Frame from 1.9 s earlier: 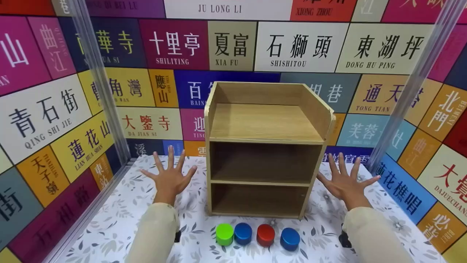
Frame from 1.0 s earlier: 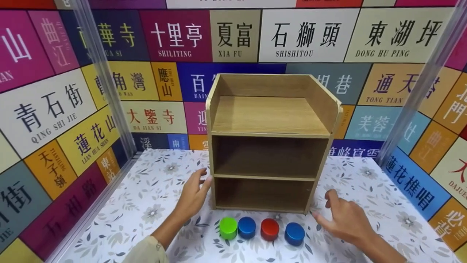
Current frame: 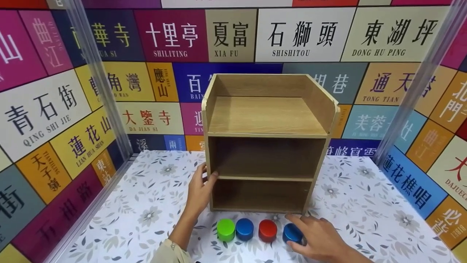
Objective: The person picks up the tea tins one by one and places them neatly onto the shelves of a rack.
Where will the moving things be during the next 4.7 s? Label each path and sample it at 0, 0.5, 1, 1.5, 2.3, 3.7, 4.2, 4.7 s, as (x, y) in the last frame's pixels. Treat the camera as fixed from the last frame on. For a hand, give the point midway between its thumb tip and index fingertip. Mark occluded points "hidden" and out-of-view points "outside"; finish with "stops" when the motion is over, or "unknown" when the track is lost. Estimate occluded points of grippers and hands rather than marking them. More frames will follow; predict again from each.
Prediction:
blue round tea tin: (293, 234) (295, 234) (297, 228) (301, 209) (308, 183) (310, 128) (306, 124) (304, 123)
right hand: (290, 227) (291, 231) (294, 223) (297, 204) (304, 176) (306, 121) (303, 116) (302, 115)

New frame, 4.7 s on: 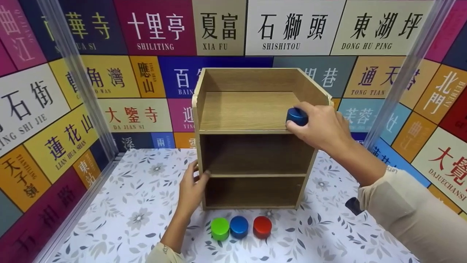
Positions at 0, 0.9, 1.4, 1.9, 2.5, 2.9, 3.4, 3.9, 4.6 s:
red round tea tin: (262, 227) (262, 227) (262, 227) (262, 227) (262, 227) (262, 228) (261, 227) (264, 217) (272, 188)
right hand: (296, 110) (299, 106) (293, 144) (270, 192) (261, 219) (260, 223) (260, 224) (263, 213) (269, 183)

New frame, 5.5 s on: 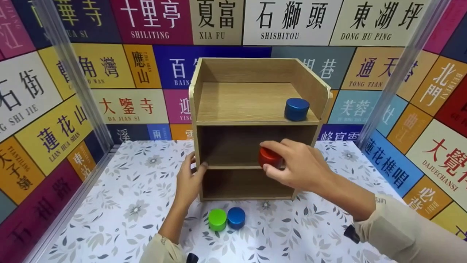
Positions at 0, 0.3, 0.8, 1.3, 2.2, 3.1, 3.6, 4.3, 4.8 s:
red round tea tin: (269, 157) (270, 146) (270, 124) (267, 113) (270, 110) stops
right hand: (267, 153) (267, 141) (266, 120) (264, 110) (269, 107) (273, 90) (264, 130) (248, 181) (239, 208)

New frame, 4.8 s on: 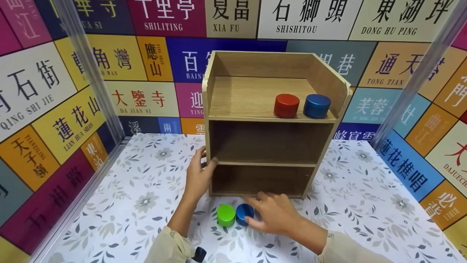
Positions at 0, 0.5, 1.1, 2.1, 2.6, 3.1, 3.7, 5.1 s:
blue round tea tin: (244, 214) (245, 215) (244, 215) (249, 206) (250, 196) (248, 188) (248, 177) (254, 130)
right hand: (248, 205) (246, 212) (243, 211) (247, 202) (248, 192) (246, 185) (244, 172) (251, 124)

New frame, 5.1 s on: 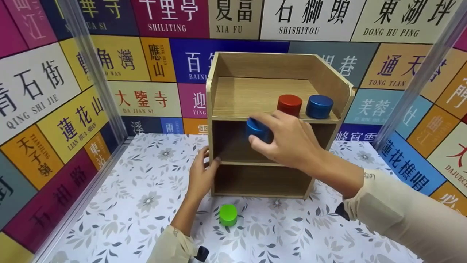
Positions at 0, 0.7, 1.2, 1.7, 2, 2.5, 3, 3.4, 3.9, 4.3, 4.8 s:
blue round tea tin: (258, 130) (256, 114) (254, 109) stops
right hand: (255, 124) (254, 107) (251, 102) (251, 100) (252, 99) (253, 96) (244, 141) (232, 182) (226, 201) (225, 210) (225, 212)

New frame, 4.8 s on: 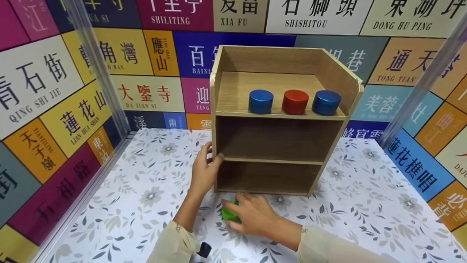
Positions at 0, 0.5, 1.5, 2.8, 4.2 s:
green round tea tin: (231, 212) (231, 211) (234, 192) (233, 152) (228, 101)
right hand: (228, 208) (228, 210) (230, 189) (228, 147) (224, 93)

